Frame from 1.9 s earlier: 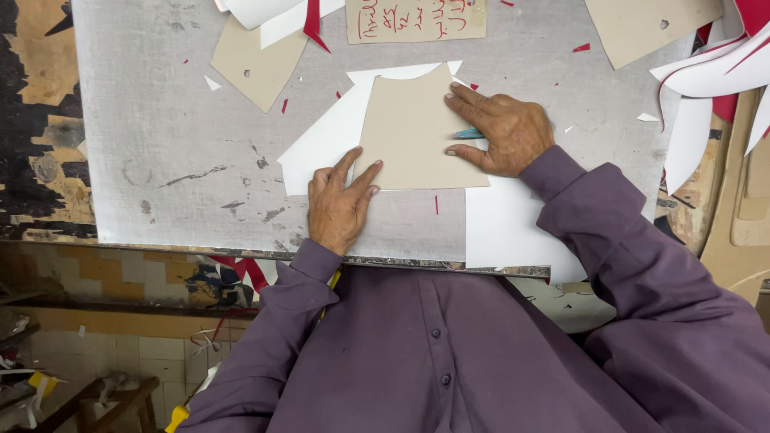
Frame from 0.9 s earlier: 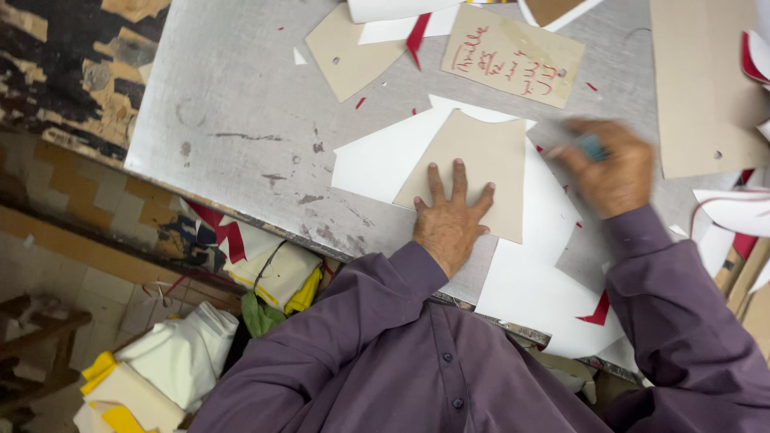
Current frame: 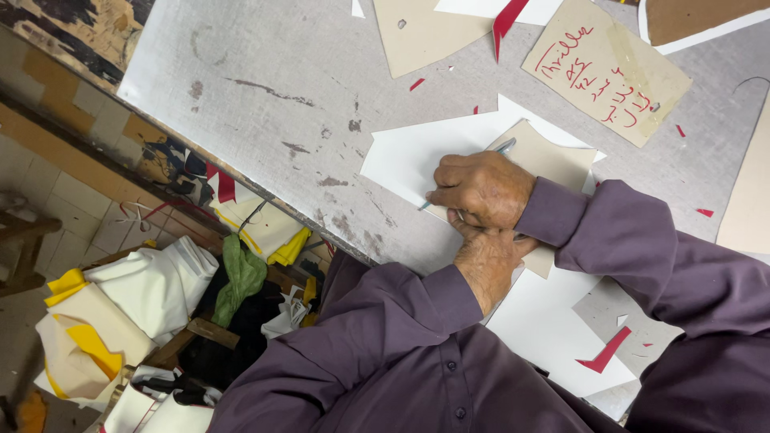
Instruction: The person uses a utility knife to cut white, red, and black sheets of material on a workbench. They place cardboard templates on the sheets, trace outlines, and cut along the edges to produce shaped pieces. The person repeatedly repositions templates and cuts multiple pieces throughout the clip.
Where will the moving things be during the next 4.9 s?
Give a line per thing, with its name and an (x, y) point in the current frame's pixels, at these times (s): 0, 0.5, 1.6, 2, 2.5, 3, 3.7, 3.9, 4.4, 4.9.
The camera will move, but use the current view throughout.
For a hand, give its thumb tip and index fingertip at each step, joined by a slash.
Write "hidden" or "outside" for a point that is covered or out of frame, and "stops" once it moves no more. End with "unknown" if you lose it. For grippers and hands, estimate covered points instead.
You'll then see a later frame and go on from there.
teal utility knife: (469, 176) (517, 130) (536, 131) (566, 148) (595, 150) (584, 163) (550, 255) (536, 292) (546, 296) (556, 299)
beige trapezoid cardboard template: (529, 186) (507, 202) (501, 190) (513, 194) (516, 193) (518, 191) (520, 191) (524, 196) stops
left hand: (510, 264)/(525, 225) (516, 264)/(550, 220) (507, 266)/(558, 214) (511, 264)/(559, 210) (513, 266)/(559, 209) (509, 267)/(562, 174) (505, 266)/(561, 170) (504, 266)/(560, 170) (468, 213)/(566, 168) (468, 194)/(565, 169)
right hand: (454, 206)/(433, 196) (509, 155)/(478, 151) (540, 137)/(539, 129) (581, 156)/(573, 153) (608, 156)/(604, 151) (574, 172)/(590, 154) (543, 252)/(553, 238) (531, 287)/(540, 275) (526, 282)/(518, 265) (439, 231)/(433, 217)

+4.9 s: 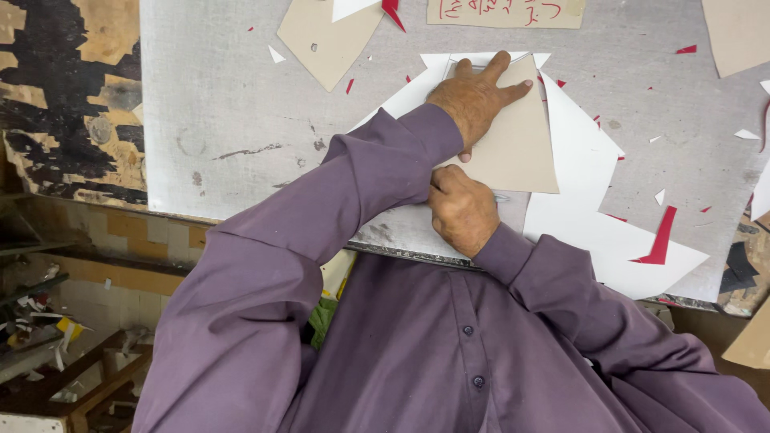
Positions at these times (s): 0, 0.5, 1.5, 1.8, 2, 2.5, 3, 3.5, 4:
teal utility knife: (581, 208) (593, 206) (581, 192) (581, 192) (580, 193) (489, 119) (411, 100) (480, 114) (502, 98)
beige trapezoid cardboard template: (499, 132) (494, 133) (495, 139) (502, 142) (512, 205) (300, 26) outside stops
red trapezoid cut piece: hidden hidden hidden hidden (514, 175) (221, 38) stops
white angular offcut with red backing: (409, 94) (409, 94) (409, 94) (409, 94) (409, 94) (409, 94) (376, 141) (382, 151) (382, 151)
white pieces stacked with yellow printed template: outside outside outside outside outside outside outside (411, 23) (413, 29)
small white triangular scrap: hidden hidden hidden hidden hidden hidden hidden (450, 105) (478, 88)
left hand: (452, 154)/(529, 85) (457, 162)/(524, 90) (471, 127)/(502, 59) (483, 115)/(505, 92) (473, 166)/(513, 148) (213, 101)/(223, 89) (320, 143)/(287, 92) (357, 57)/(338, 9) (365, 51)/(335, 30)
right hand: (437, 197)/(424, 188) (538, 206)/(514, 189) (581, 183)/(584, 172) (581, 179)/(583, 170) (580, 180)/(584, 171) (483, 120)/(478, 94) (407, 100)/(404, 92) (452, 113)/(453, 115) (479, 89)/(475, 92)

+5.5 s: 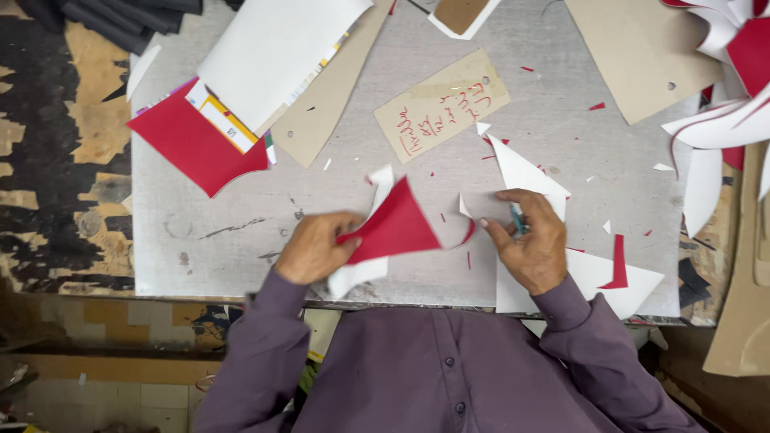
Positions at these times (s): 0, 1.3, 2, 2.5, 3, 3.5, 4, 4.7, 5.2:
teal utility knife: (519, 219) (631, 276) (573, 187) (571, 204) (568, 220) (565, 236) (595, 218) (459, 196) (585, 197)
large white sheet with red backing: (559, 265) (575, 275) (527, 220) (501, 198) (508, 192) stops
brown rectangular cardboard template: (461, 12) (461, 12) (461, 12) (476, 84) (489, 148) (502, 207) (500, 206) (498, 205) (512, 201)
left hand: (347, 246)/(351, 229) (503, 249)/(509, 234) (438, 211)/(465, 132) (460, 244)/(456, 218) (460, 244)/(444, 202) (448, 236)/(445, 215) (452, 240)/(453, 223) (464, 244)/(478, 223) (484, 210)/(526, 189)
right hand: (486, 225)/(503, 201) (596, 299)/(632, 253) (571, 192)/(566, 177) unknown

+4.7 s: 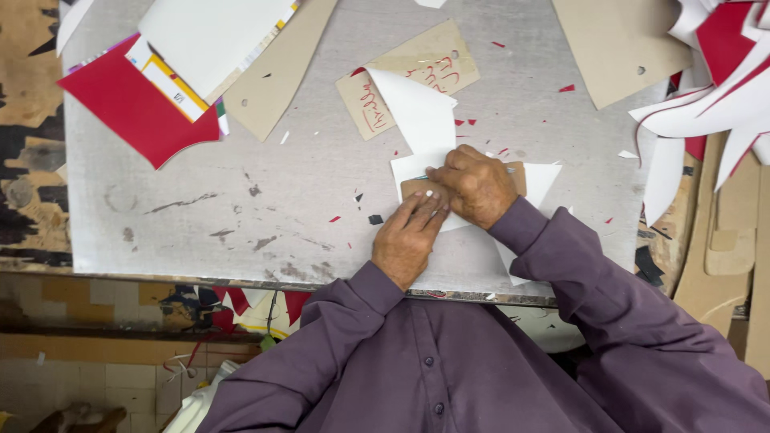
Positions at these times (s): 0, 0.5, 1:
teal utility knife: (426, 177) (551, 182) (548, 247)
brown rectangular cardboard template: (463, 186) (481, 184) (475, 186)
left hand: (429, 226)/(443, 205) (451, 192)/(494, 172) (443, 198)/(475, 174)
right hand: (456, 186)/(438, 172) (551, 195)/(555, 174) (545, 247)/(543, 229)

